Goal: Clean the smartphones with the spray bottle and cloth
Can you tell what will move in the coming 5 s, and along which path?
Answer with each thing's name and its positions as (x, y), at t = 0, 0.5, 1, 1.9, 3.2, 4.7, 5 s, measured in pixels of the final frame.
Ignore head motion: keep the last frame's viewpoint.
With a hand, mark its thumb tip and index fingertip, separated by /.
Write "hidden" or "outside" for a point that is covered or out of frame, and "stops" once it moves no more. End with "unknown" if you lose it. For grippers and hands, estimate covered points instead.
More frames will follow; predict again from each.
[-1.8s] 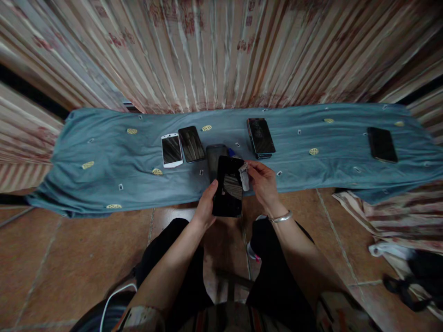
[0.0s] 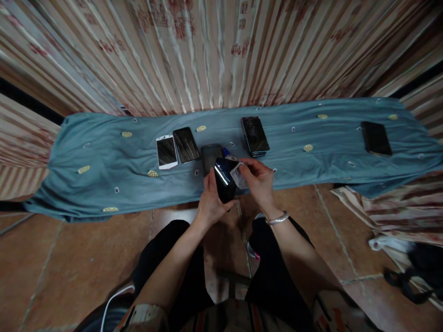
dark blue smartphone: (226, 179) (232, 184) (241, 192) (234, 190) (222, 187) (218, 183) (218, 184)
small grey cleaning cloth: (239, 176) (250, 181) (247, 182) (243, 185) (220, 174) stops
left hand: (237, 201)/(213, 165) (235, 206)/(221, 169) (244, 216)/(233, 176) (239, 191)/(231, 176) (216, 177)/(220, 175) stops

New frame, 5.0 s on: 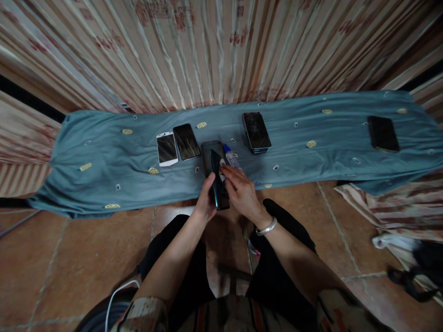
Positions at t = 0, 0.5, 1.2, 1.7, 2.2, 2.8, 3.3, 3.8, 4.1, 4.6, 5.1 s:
dark blue smartphone: (219, 181) (220, 181) (217, 180) (214, 177) (209, 175) (210, 175) (210, 173) (206, 171) (204, 171) (200, 173) (198, 174)
small grey cleaning cloth: (222, 170) (221, 170) (216, 176) (219, 176) (220, 179) (217, 181) (212, 183) (210, 189) (209, 190) (211, 190) (214, 192)
left hand: (216, 171)/(220, 172) (217, 171)/(223, 170) (211, 170)/(221, 168) (204, 167)/(218, 168) (199, 165)/(216, 167) (202, 165)/(217, 168) (205, 167)/(222, 168) (201, 166)/(220, 168) (198, 165)/(216, 167) (191, 164)/(208, 167) (189, 164)/(204, 167)
right hand: (227, 179)/(216, 168) (227, 180)/(215, 168) (224, 186)/(209, 178) (225, 184)/(213, 178) (226, 187)/(213, 181) (223, 188)/(210, 182) (220, 189)/(206, 183) (216, 198)/(203, 190) (215, 199)/(202, 188) (216, 199)/(205, 188) (218, 199)/(207, 188)

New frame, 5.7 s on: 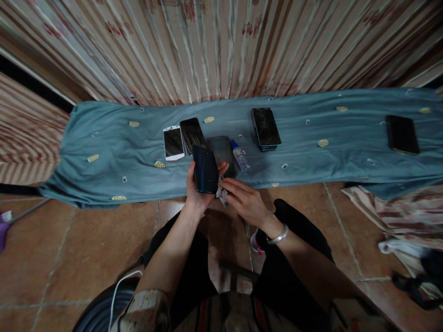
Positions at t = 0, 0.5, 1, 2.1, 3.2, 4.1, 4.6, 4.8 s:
dark blue smartphone: (206, 171) (210, 171) (217, 173) (232, 182) (229, 186) (225, 180) stops
small grey cleaning cloth: (221, 192) (225, 188) (230, 182) (243, 162) (229, 165) (234, 163) (230, 167) (229, 169)
left hand: (194, 160)/(215, 162) (200, 160)/(221, 163) (212, 164)/(222, 169) (231, 173)/(241, 175) (224, 173)/(229, 173) (219, 170)/(235, 169) (216, 169)/(228, 168) (217, 168)/(227, 168)
right hand: (224, 195)/(216, 184) (225, 188)/(217, 178) (230, 178)/(223, 170) (245, 158)/(238, 154) (235, 173)/(223, 164) (239, 169)/(230, 156) (235, 174)/(225, 164) (234, 176)/(223, 166)

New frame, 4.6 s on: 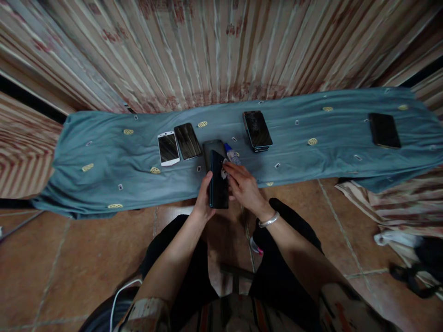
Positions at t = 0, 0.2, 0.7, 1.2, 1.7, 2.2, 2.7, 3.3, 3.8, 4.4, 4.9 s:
dark blue smartphone: (219, 180) (218, 180) (219, 180) (226, 185) (223, 185) (218, 180) (213, 174) (206, 172) (209, 173) (214, 175) (219, 178)
small grey cleaning cloth: (224, 170) (223, 172) (222, 174) (226, 165) (222, 170) (215, 185) (211, 195) (216, 195) (220, 187) (225, 177) (231, 176)
left hand: (211, 172)/(223, 171) (211, 171)/(222, 171) (212, 170)/(221, 167) (222, 176)/(229, 172) (217, 174)/(225, 171) unknown
right hand: (230, 176)/(220, 167) (228, 178)/(218, 169) (227, 180)/(215, 171) (232, 174)/(219, 162) (230, 178)/(215, 168) (224, 193)/(207, 183) (221, 203)/(204, 198) (225, 200)/(212, 199) (226, 194)/(213, 187) (232, 183)/(219, 175) (234, 174)/(224, 165)

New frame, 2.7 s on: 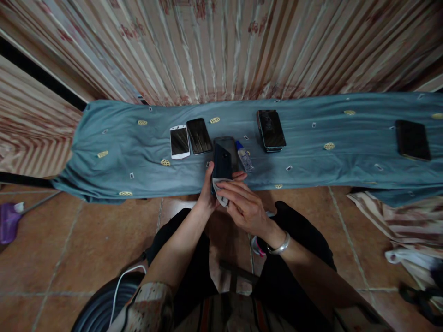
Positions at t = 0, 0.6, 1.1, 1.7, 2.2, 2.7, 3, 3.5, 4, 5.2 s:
dark blue smartphone: (222, 171) (215, 168) (218, 169) (224, 171) (228, 175) (230, 178) (233, 182) (228, 178) (231, 180) (228, 178)
small grey cleaning cloth: (220, 191) (225, 191) (228, 184) (235, 175) (240, 174) (242, 162) (241, 161) (236, 169) (235, 171) (226, 181)
left hand: (211, 164)/(237, 166) (203, 161)/(228, 164) (207, 160)/(231, 165) (216, 163)/(230, 166) (222, 166)/(235, 168) (225, 169)/(241, 171) (228, 172)/(241, 174) (223, 168)/(232, 170) (226, 169)/(234, 168) (218, 169)/(231, 165)
right hand: (229, 200)/(213, 193) (233, 198)/(220, 195) (234, 191)/(222, 184) (241, 181)/(229, 172) (244, 172)/(234, 162) (248, 166)/(237, 157) (247, 166)/(236, 156) (242, 176)/(230, 167) (241, 178)/(229, 169) (233, 188)/(218, 179)

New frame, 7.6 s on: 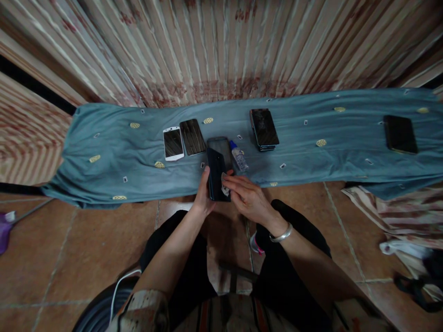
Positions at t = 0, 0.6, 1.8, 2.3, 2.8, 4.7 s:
dark blue smartphone: (217, 175) (215, 174) (221, 183) (211, 177) (208, 178) (219, 170)
small grey cleaning cloth: (226, 185) (222, 197) (223, 174) (216, 187) (211, 208) (234, 202)
left hand: (208, 166)/(228, 167) (203, 166)/(224, 165) (213, 173)/(225, 167) (201, 167)/(225, 173) (196, 167)/(222, 168) (219, 170)/(216, 162)
right hand: (232, 189)/(218, 184) (230, 203)/(214, 197) (229, 183)/(215, 171) (223, 195)/(207, 184) (220, 214)/(202, 209) (228, 186)/(222, 183)

